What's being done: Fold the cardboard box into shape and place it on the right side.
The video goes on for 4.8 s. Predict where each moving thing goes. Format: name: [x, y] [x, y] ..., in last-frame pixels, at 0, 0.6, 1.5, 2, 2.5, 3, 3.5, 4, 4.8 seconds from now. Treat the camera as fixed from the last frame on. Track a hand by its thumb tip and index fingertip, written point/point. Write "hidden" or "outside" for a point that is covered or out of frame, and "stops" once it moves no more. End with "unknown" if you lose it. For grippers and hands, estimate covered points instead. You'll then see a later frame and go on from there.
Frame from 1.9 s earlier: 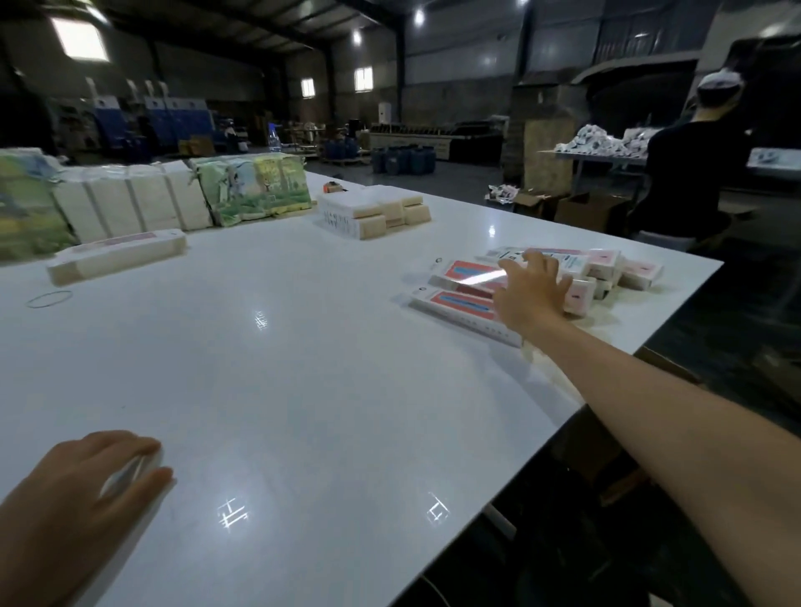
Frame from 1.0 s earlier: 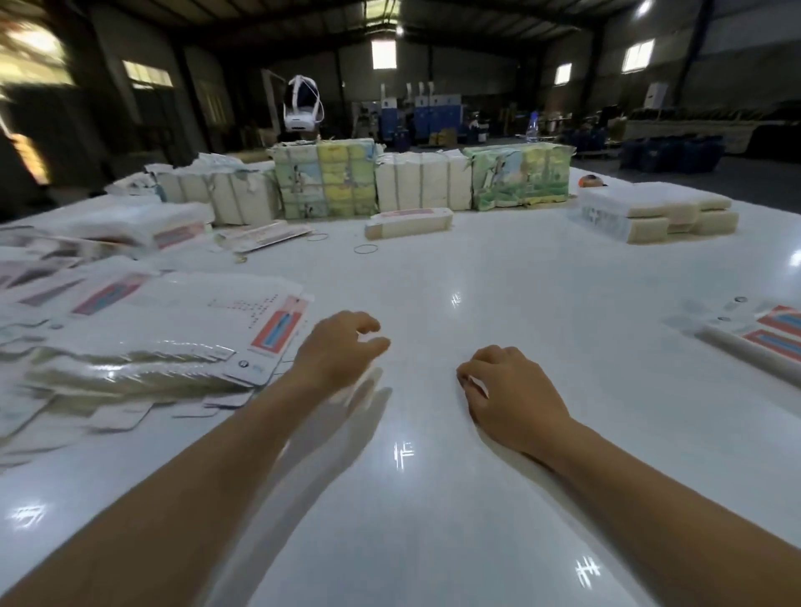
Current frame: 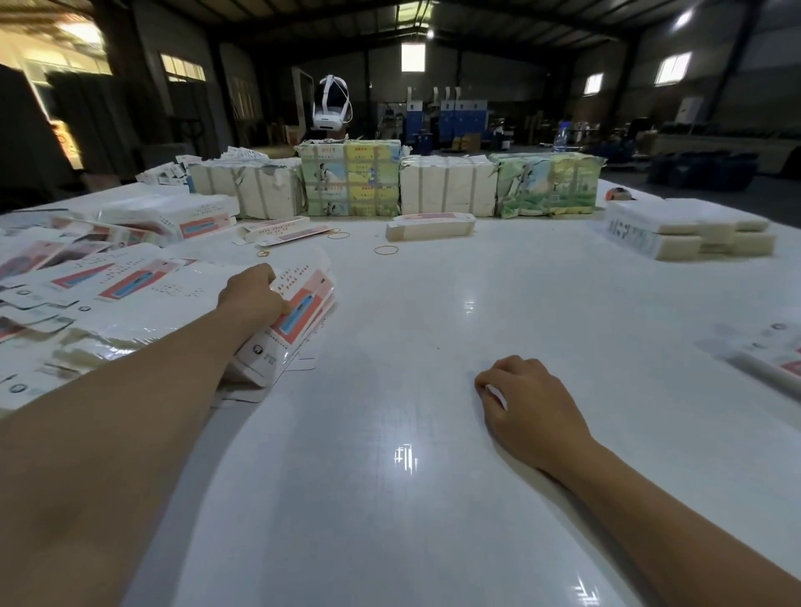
white and pink toothbrush box: [285, 318] [423, 329] [465, 367] [447, 373] [454, 354] [463, 367] [466, 382] [477, 382] [452, 375]
left hand: [291, 305]/[273, 284] [401, 302]/[413, 290] [527, 401]/[483, 304] [490, 417]/[469, 331] [481, 373]/[456, 312] [490, 390]/[465, 321] [505, 397]/[483, 325] [507, 390]/[486, 322] [476, 391]/[462, 329]
right hand: [485, 382]/[472, 375] [505, 368]/[484, 361] [528, 340]/[504, 334] [534, 367]/[522, 357] [577, 329]/[572, 340] [536, 342]/[556, 293] [543, 340]/[521, 326] [530, 337]/[538, 317] [532, 341]/[530, 317]

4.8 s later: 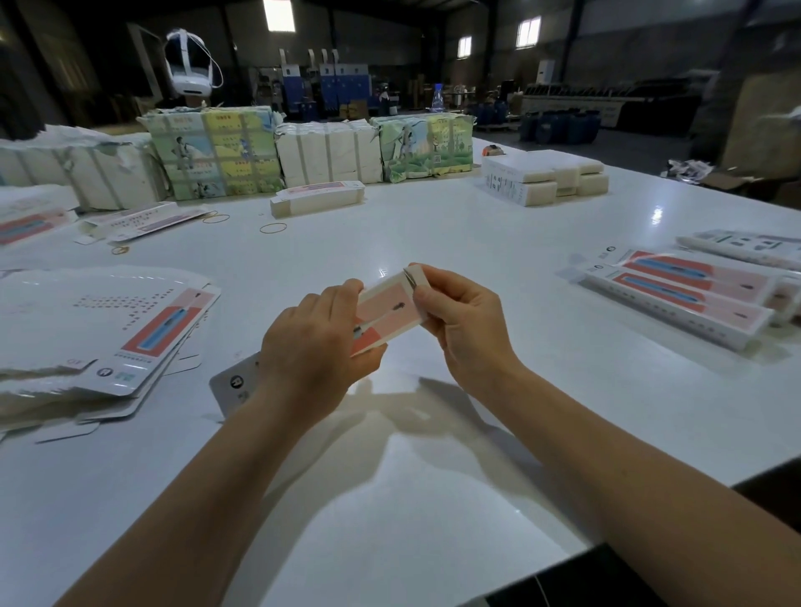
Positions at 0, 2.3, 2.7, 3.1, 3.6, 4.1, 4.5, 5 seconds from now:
white and pink toothbrush box: [332, 338] [643, 199] [747, 254] [716, 251] stops
white and pink toothbrush box: [150, 325] [150, 325] [150, 325] [150, 325] [150, 325] [166, 323] [254, 308] [324, 355]
right hand: [413, 292]/[407, 269] [669, 214]/[667, 191] [761, 257]/[752, 243] [472, 241]/[456, 233] [378, 347]/[367, 343] [375, 345]/[365, 344] [378, 329]/[373, 333] [399, 299]/[392, 316]

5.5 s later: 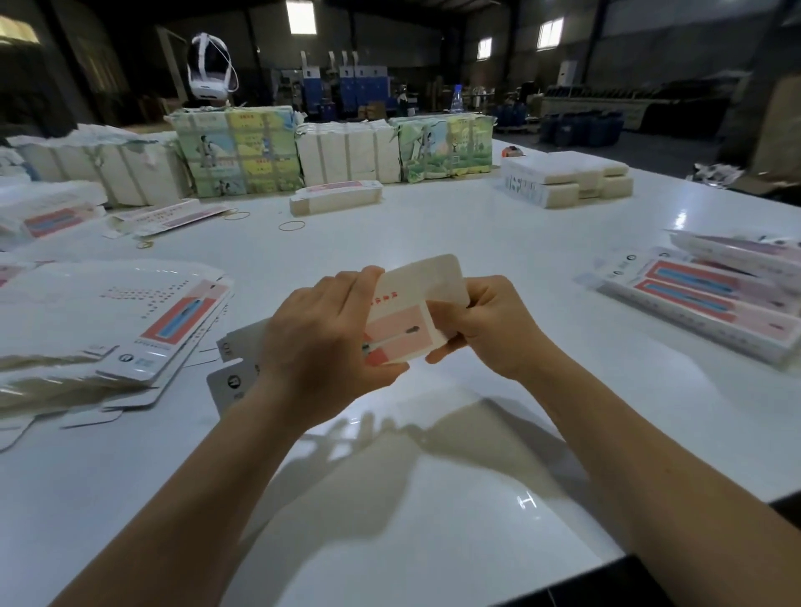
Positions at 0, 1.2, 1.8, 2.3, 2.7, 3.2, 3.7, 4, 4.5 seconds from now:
white and pink toothbrush box: [335, 338] [339, 318] [341, 338] [344, 336] [350, 340] [335, 343] [337, 336] [333, 338] [334, 343]
left hand: [395, 367]/[366, 280] [382, 335]/[344, 259] [388, 370]/[359, 296] [397, 335]/[373, 275] [398, 344]/[382, 285] [379, 351]/[359, 289] [382, 353]/[363, 287] [381, 353]/[361, 287] [383, 361]/[358, 298]
right hand: [421, 304]/[415, 308] [440, 289]/[430, 263] [435, 298]/[433, 250] [424, 284]/[433, 241] [413, 299]/[415, 273] [417, 290]/[405, 267] [431, 283]/[420, 275] [434, 289]/[419, 265] [429, 289]/[417, 274]

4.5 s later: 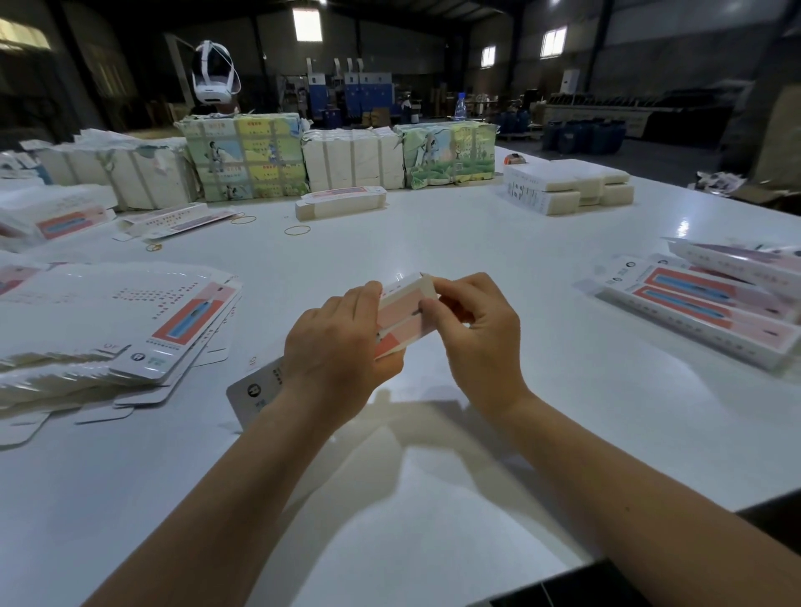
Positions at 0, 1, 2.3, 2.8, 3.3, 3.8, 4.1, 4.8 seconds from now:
white and pink toothbrush box: [340, 344] [326, 347] outside [766, 242] stops
white and pink toothbrush box: [175, 319] [175, 319] [175, 319] [175, 319] [175, 319] [177, 315] [175, 313] [171, 293]
left hand: [387, 363]/[364, 301] [373, 351]/[354, 294] [387, 369]/[392, 359] [395, 364]/[391, 369] [308, 319]/[314, 303] [196, 328]/[131, 300] [189, 325]/[137, 300] [174, 269]/[170, 260]
right hand: [432, 293]/[420, 278] [420, 312]/[413, 286] [791, 248]/outside [423, 296]/[414, 287] [391, 346]/[379, 345] stops

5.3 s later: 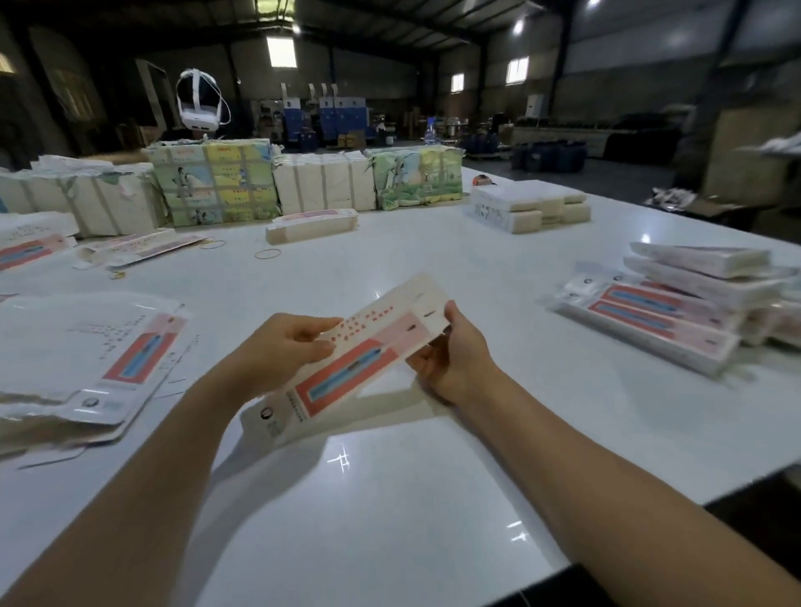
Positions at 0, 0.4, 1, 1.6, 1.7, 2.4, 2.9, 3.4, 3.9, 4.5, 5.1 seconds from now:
white and pink toothbrush box: [344, 363] [307, 358] [310, 356] [317, 349] [307, 349] [313, 359] [317, 356] [318, 360] [305, 359] [307, 359] [308, 366]
left hand: [337, 345]/[356, 323] [391, 380]/[350, 289] [383, 379]/[350, 310] [359, 378]/[330, 315] [356, 362]/[322, 303] [372, 372]/[340, 311] [378, 367]/[344, 307] [379, 366]/[348, 313] [370, 359]/[332, 303] [366, 378]/[332, 318] [378, 358]/[338, 303]
right hand: [437, 303]/[406, 309] [390, 320]/[376, 324] [394, 330]/[381, 321] [404, 311]/[394, 305] [427, 301]/[419, 295] [390, 320]/[401, 271] [394, 314]/[376, 304] [387, 322]/[384, 300] [383, 313]/[374, 291] [397, 313]/[390, 299] [396, 318]/[387, 319]

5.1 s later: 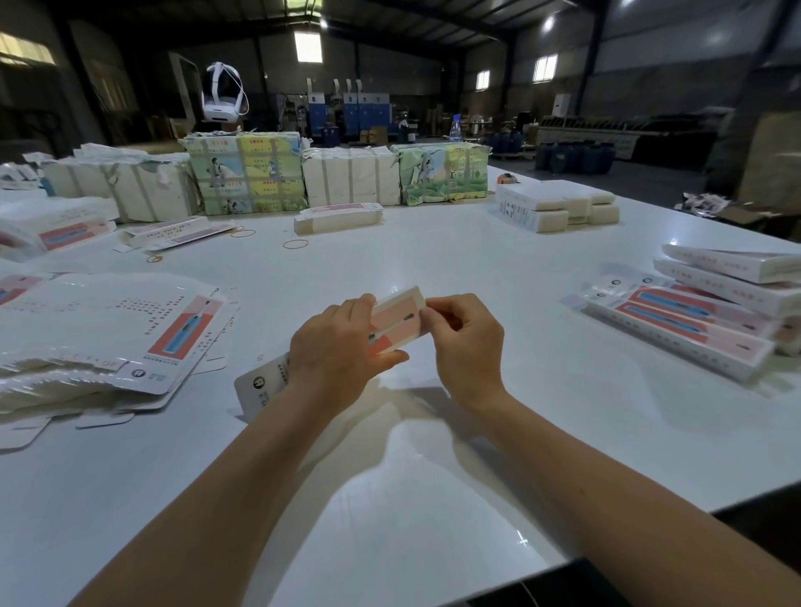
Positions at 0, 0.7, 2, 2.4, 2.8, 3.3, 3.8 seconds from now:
white and pink toothbrush box: [338, 350] [335, 353] [686, 292] [681, 296] [681, 296] hidden hidden
white and pink toothbrush box: [169, 332] [169, 332] [169, 332] [169, 332] [169, 332] [159, 331] [137, 324]
right hand: [426, 308]/[418, 308] [421, 309]/[409, 297] [714, 313]/[707, 286] [607, 267]/[604, 241] [404, 348]/[397, 349] [396, 338]/[393, 346] [397, 341]/[390, 344]

